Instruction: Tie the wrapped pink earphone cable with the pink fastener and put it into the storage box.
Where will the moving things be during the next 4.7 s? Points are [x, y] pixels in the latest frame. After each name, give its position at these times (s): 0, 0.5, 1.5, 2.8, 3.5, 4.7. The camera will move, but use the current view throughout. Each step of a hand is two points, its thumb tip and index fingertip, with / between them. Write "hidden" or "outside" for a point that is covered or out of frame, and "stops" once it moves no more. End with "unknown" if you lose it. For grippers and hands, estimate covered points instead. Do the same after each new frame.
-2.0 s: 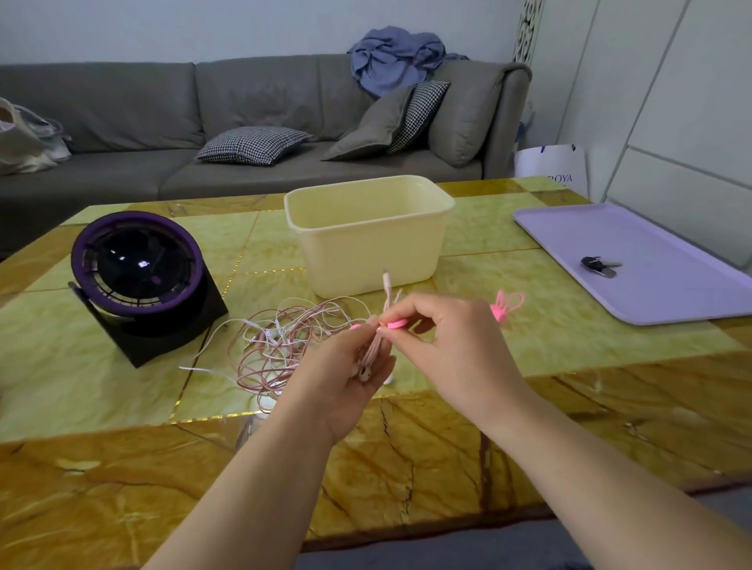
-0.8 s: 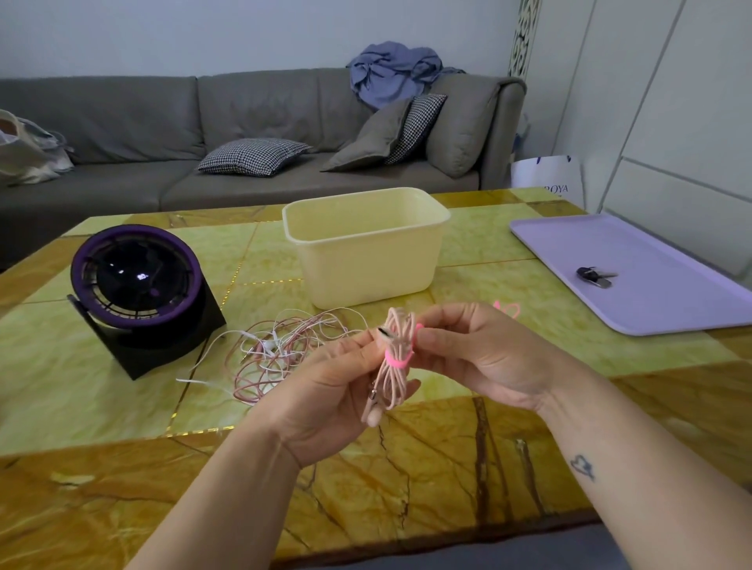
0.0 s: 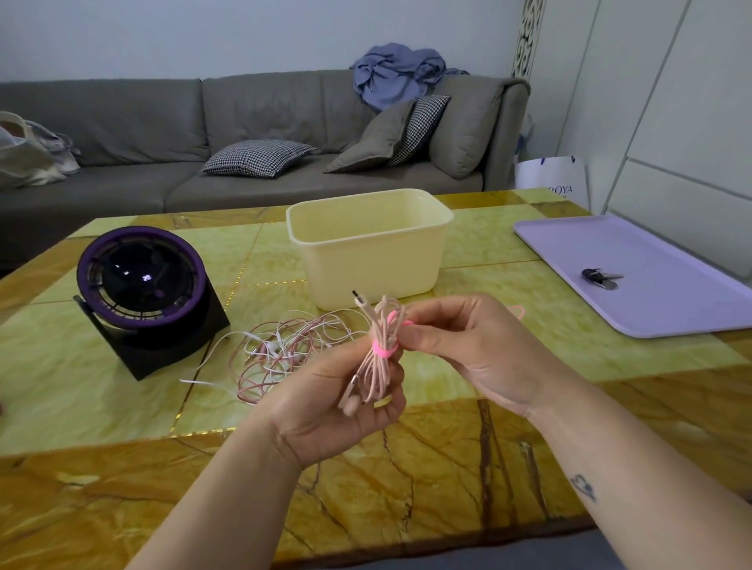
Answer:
coiled pale pink earphones: [378, 355] [380, 322] [378, 331] [380, 345] [375, 343] [395, 292]
pink cable fastener: [385, 347] [399, 305] [398, 317] [403, 337] [389, 343] [400, 297]
left hand: [408, 330]/[407, 344] [390, 318]/[399, 313] [384, 322]/[397, 317] [388, 340]/[397, 341] [382, 342]/[388, 329] [337, 314]/[337, 308]
right hand: [396, 337]/[381, 329] [396, 307]/[392, 303] [395, 326]/[383, 310] [392, 343]/[390, 339] [388, 346]/[384, 345] [411, 274]/[410, 281]

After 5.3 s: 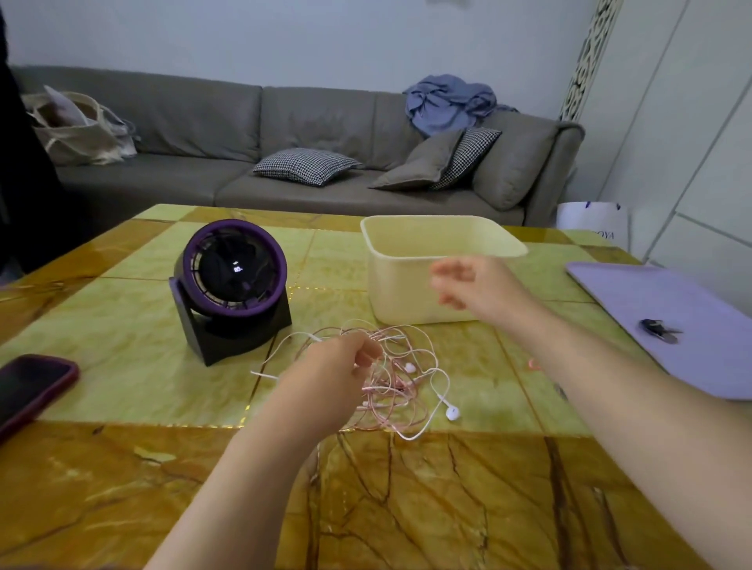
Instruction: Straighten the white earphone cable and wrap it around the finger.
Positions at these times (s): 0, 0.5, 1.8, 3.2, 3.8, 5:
white wired earphones: [394, 367] [394, 367] [393, 378] [397, 414] [466, 384] [452, 356]
tangle of pink and white earphones: [388, 385] [375, 378] [380, 389] [395, 396] [423, 394] [426, 402]
left hand: [361, 358]/[382, 345] [351, 404]/[376, 377] [300, 380]/[325, 382] [382, 324]/[384, 334] [350, 320]/[353, 322] [310, 321]/[314, 314]
right hand: [432, 283]/[427, 273] [430, 405]/[432, 407] [437, 416]/[440, 403] [481, 333]/[476, 302] [521, 320]/[513, 315] [456, 339]/[437, 358]

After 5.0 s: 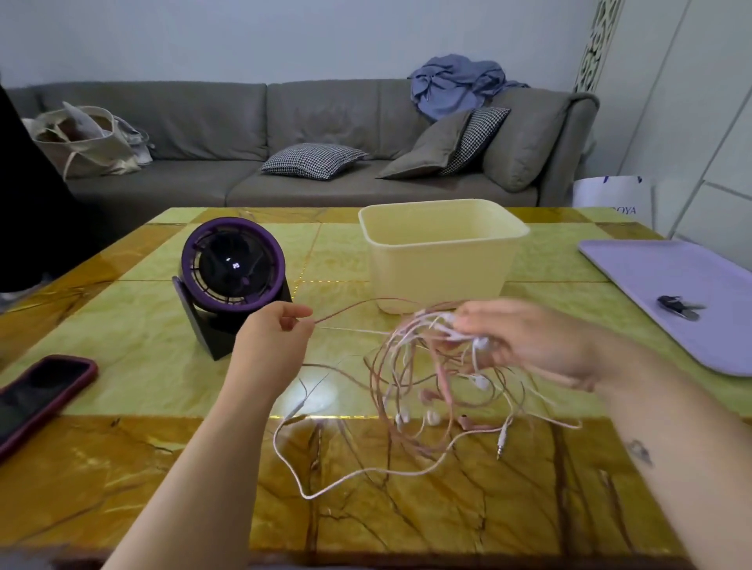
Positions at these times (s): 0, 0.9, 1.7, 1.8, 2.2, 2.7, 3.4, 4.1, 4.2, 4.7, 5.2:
white wired earphones: [441, 341] [441, 203] [554, 72] [548, 90] [471, 236] [486, 233] [460, 216] [473, 200] [475, 201] [481, 209] [474, 209]
tangle of pink and white earphones: [425, 388] [433, 346] [408, 325] [414, 331] [419, 311] [429, 311] [434, 310] [436, 301] [438, 301] [429, 303] [439, 306]
left hand: [305, 312]/[310, 305] [449, 182]/[449, 164] [431, 248]/[437, 244] [437, 234]/[441, 234] [422, 223]/[446, 201] [420, 231]/[429, 255] [446, 222]/[458, 209] [436, 190]/[449, 187] [433, 194]/[448, 191] [458, 194]/[454, 196] [452, 192]/[451, 201]
right hand: [444, 323]/[428, 343] [436, 110]/[443, 165] outside outside [447, 223]/[430, 194] [458, 205]/[512, 210] [433, 177]/[476, 204] [434, 194]/[458, 221] [441, 194]/[464, 214] [449, 200]/[452, 200] [447, 202]/[464, 207]

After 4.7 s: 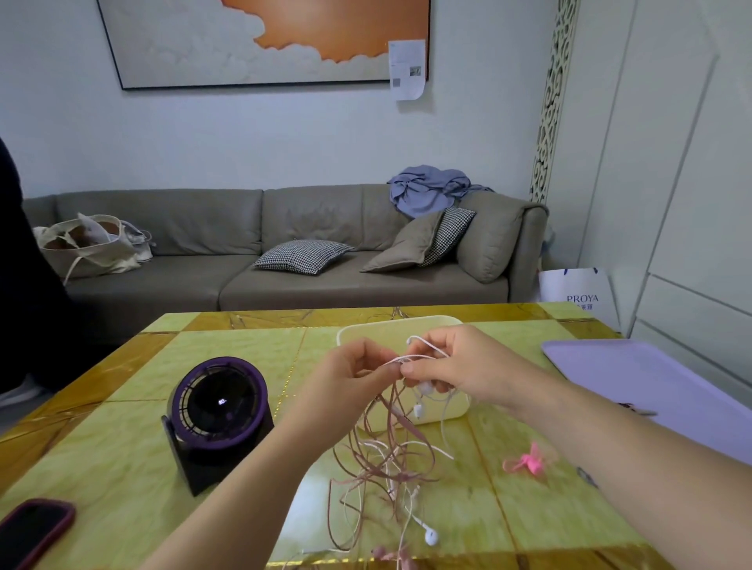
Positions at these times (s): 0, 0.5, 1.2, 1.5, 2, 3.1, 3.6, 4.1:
white wired earphones: [423, 376] [417, 379] [419, 354] [420, 361] [425, 376] [438, 306] [432, 292] [445, 280]
tangle of pink and white earphones: [383, 464] [390, 470] [397, 457] [394, 473] [401, 473] [381, 468] [351, 451] [372, 456]
left hand: [405, 363]/[402, 365] [400, 362]/[400, 369] [395, 348]/[392, 336] [397, 354]/[405, 347] [392, 376]/[404, 377] [352, 346]/[370, 331] [351, 368]/[353, 373] [362, 360]/[378, 354]
right hand: [397, 369]/[400, 369] [395, 373]/[406, 383] [401, 348]/[414, 361] [407, 361]/[415, 363] [409, 375]/[404, 353] [446, 293]/[436, 310] [428, 282]/[437, 293] [455, 225]/[408, 230]

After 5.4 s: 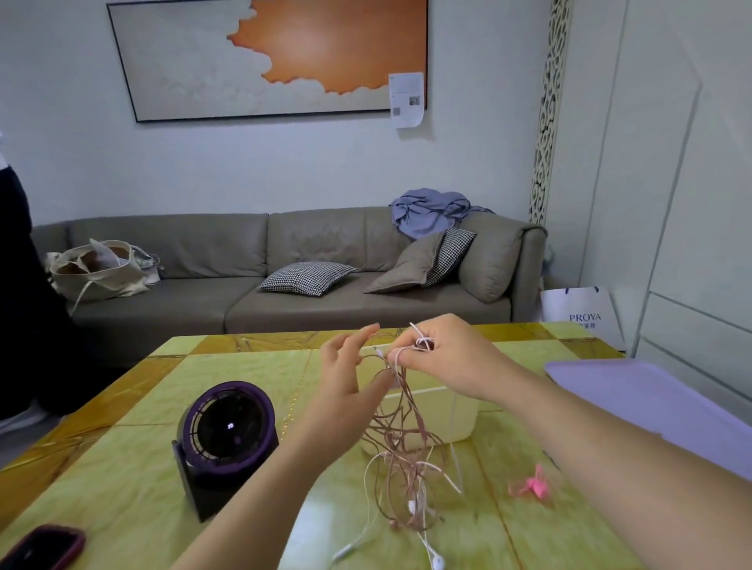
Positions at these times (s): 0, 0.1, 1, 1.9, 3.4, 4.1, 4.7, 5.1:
white wired earphones: [417, 350] [418, 349] [426, 366] [424, 365] [468, 399] [499, 350] [426, 403] [454, 424]
tangle of pink and white earphones: [402, 458] [402, 457] [374, 471] [377, 492] [387, 564] stops
left hand: [391, 368]/[385, 323] [398, 375]/[390, 318] [394, 374]/[372, 379] [403, 395]/[400, 402] [391, 401]/[414, 405] [496, 361]/[495, 349] [421, 321]/[447, 348] [457, 342]/[471, 354]
right hand: [386, 351]/[384, 363] [385, 354]/[385, 363] [380, 377]/[410, 377] [395, 354]/[378, 355] [458, 344]/[425, 336] [491, 365]/[464, 349] [497, 399]/[497, 402] [453, 399]/[434, 386]

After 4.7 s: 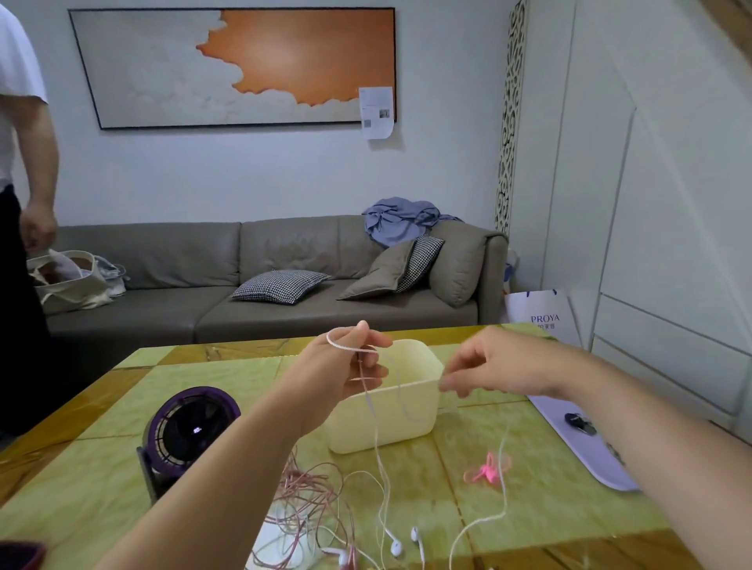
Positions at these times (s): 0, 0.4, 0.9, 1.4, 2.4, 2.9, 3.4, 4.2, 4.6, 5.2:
white wired earphones: [374, 394] [398, 412] [401, 401] [420, 409] [396, 377] [428, 395] [387, 403] [402, 403] [361, 370] [375, 392]
left hand: [369, 321]/[392, 345] [403, 339]/[414, 349] [368, 363]/[377, 372] [412, 394]/[414, 405] [377, 323]/[386, 335] [418, 335]/[437, 326] [376, 373]/[393, 360] [405, 379]/[434, 390] [353, 339]/[364, 329] [366, 361]/[391, 357]
right hand: [435, 387]/[436, 390] [392, 387]/[381, 378] [477, 413]/[481, 436] [428, 436]/[402, 407] [417, 457]/[404, 426] [424, 361]/[426, 380] [393, 392]/[396, 420] [396, 321]/[404, 352] [381, 409]/[376, 433] [378, 392]/[386, 425]

